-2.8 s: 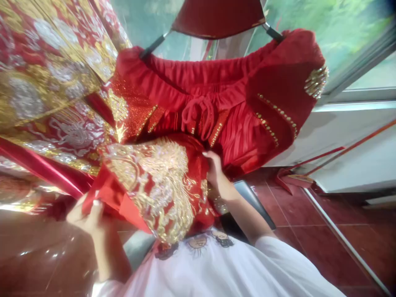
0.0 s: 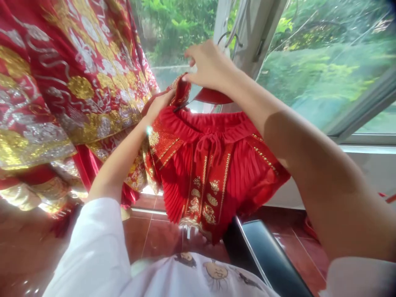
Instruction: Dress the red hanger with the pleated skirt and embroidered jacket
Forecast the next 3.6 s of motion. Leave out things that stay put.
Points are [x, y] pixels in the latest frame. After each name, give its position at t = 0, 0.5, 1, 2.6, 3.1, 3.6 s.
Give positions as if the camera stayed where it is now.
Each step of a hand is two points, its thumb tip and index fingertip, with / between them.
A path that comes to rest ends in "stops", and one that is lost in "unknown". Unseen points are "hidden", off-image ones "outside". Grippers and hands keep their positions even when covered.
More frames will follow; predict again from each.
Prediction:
red jacket with gold embroidery: [162, 111] [162, 107] [152, 102] hidden [178, 147] [178, 146]
left hand: [180, 105]/[182, 93] [166, 114]/[160, 101] [141, 103]/[134, 112] unknown
right hand: [186, 78]/[190, 70] [200, 86]/[195, 87] [202, 80]/[196, 79] [220, 111]/[215, 114] [201, 108]/[209, 115] [216, 107]/[214, 114]

